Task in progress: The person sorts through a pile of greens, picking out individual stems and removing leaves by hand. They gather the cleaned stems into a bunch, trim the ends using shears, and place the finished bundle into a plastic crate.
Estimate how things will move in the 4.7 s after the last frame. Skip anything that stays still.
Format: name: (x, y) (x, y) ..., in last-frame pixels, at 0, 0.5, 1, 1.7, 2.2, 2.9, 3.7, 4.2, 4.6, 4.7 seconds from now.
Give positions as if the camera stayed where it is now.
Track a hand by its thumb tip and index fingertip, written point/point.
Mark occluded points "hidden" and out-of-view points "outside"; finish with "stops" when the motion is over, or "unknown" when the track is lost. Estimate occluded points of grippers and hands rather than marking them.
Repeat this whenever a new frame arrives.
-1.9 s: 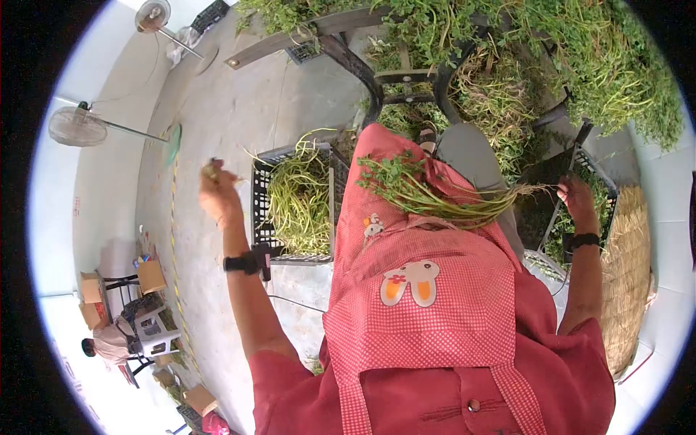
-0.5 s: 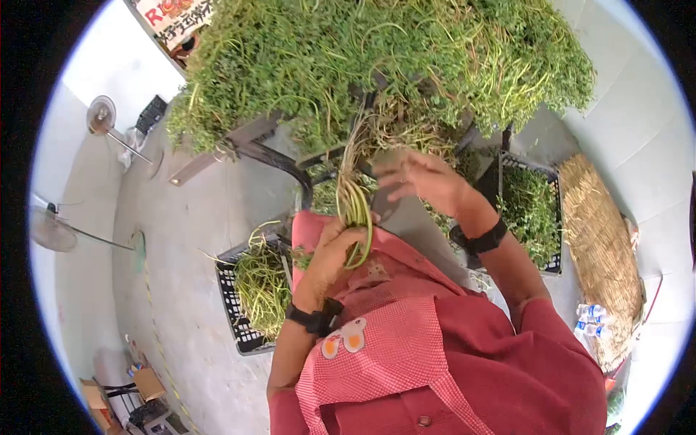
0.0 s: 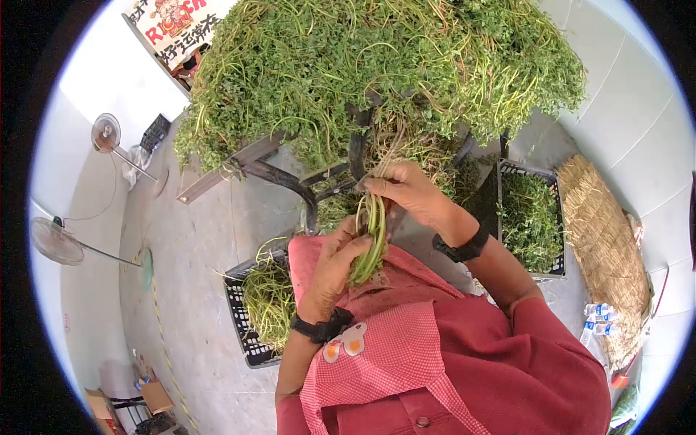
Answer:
bunch of leafy green stems: (373, 226) (345, 210) (355, 208) (358, 252) (378, 251) (373, 254) (413, 211) (387, 219) (367, 223) (363, 224)
left hand: (373, 239)/(380, 219) (344, 217)/(348, 207) (341, 218)/(340, 206) (338, 223)/(342, 219) (288, 223)/(291, 211) (342, 235)/(354, 234) (218, 250)/(223, 242) (350, 225)/(353, 223) (375, 233)/(370, 224) (372, 231)/(367, 225)
right hand: (367, 185)/(362, 193) (344, 172)/(340, 180) (351, 199)/(341, 198) (347, 222)/(339, 218) (382, 189)/(375, 191) (359, 208)/(358, 209) (428, 153)/(427, 150) (407, 157)/(376, 169) (364, 195)/(350, 200) (364, 200)/(353, 203)

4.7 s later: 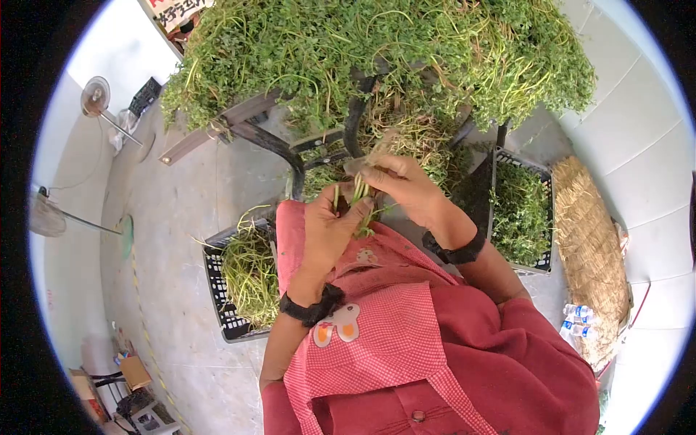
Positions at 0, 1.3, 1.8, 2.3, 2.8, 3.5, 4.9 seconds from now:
bunch of leafy green stems: (361, 194) (367, 223) (369, 227) (368, 249) (366, 224) (354, 209) (373, 232)
left hand: (371, 202)/(365, 195) (352, 211)/(345, 209) (356, 214)/(359, 221) (355, 262)/(349, 257) (324, 200)/(329, 215) (365, 212)/(372, 212) (377, 242)/(368, 242)
right hand: (365, 168)/(352, 170) (359, 194)/(372, 194) (363, 195)/(374, 193) (354, 224)/(367, 218) (367, 171)/(378, 191) (366, 172)/(360, 183) (362, 207)/(368, 215)

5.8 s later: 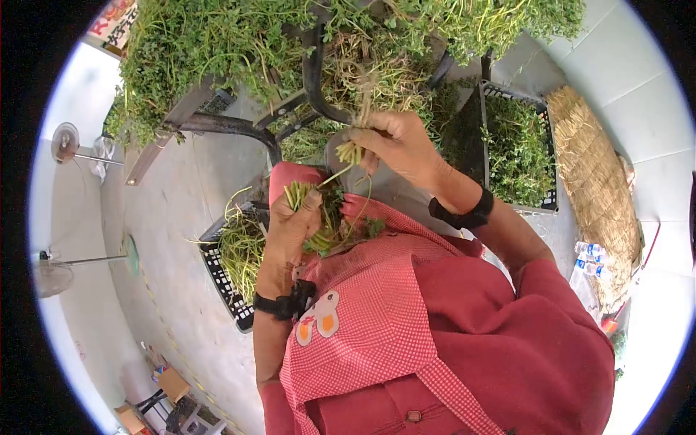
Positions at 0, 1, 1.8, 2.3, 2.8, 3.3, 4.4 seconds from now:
bunch of leafy green stems: (321, 215) (307, 231) (278, 212) (275, 211) (301, 215) (301, 211) (298, 209)
left hand: (310, 189)/(313, 204) (283, 185)/(294, 197) (187, 184)/(204, 187) (198, 185)/(218, 186) (245, 163)/(275, 145) (228, 176)/(253, 166) (204, 183)/(224, 190)
right hand: (355, 135)/(351, 140) (372, 182)/(367, 166) (393, 106)/(393, 85) (324, 156)/(324, 149) (285, 197)/(278, 173) (337, 107)/(334, 113) (340, 144)/(338, 148)

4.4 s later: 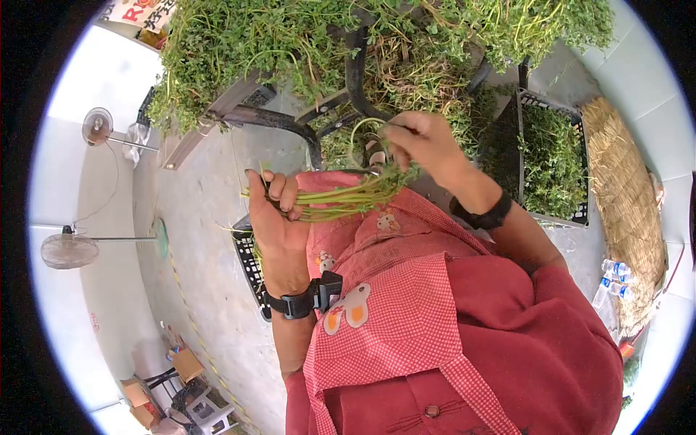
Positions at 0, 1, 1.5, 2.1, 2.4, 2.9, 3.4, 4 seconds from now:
bunch of leafy green stems: (339, 201) (337, 199) (343, 199) (345, 206) (354, 214) (354, 211) (346, 214) (334, 209)
left hand: (249, 170)/(269, 178) (265, 172)/(288, 178) (273, 167)/(295, 180) (270, 171)/(282, 166) (282, 175)/(291, 170) (290, 168)/(299, 164) (299, 166)/(316, 164) (271, 151)/(293, 150)
right hand: (383, 143)/(381, 146) (358, 211)/(357, 203) (369, 181)/(376, 177) (529, 90)/(523, 91) (536, 91)/(532, 95) (535, 94)/(534, 86) (342, 192)/(342, 174) (363, 229)/(345, 191)

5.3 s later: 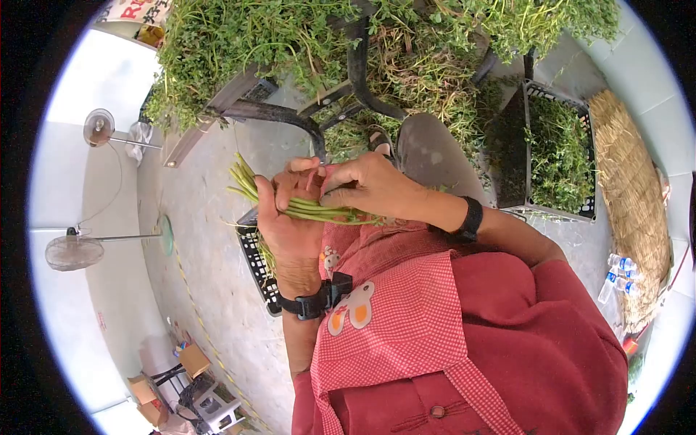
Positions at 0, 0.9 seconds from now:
left hand: (253, 176)/(283, 206) (256, 193)/(302, 232)

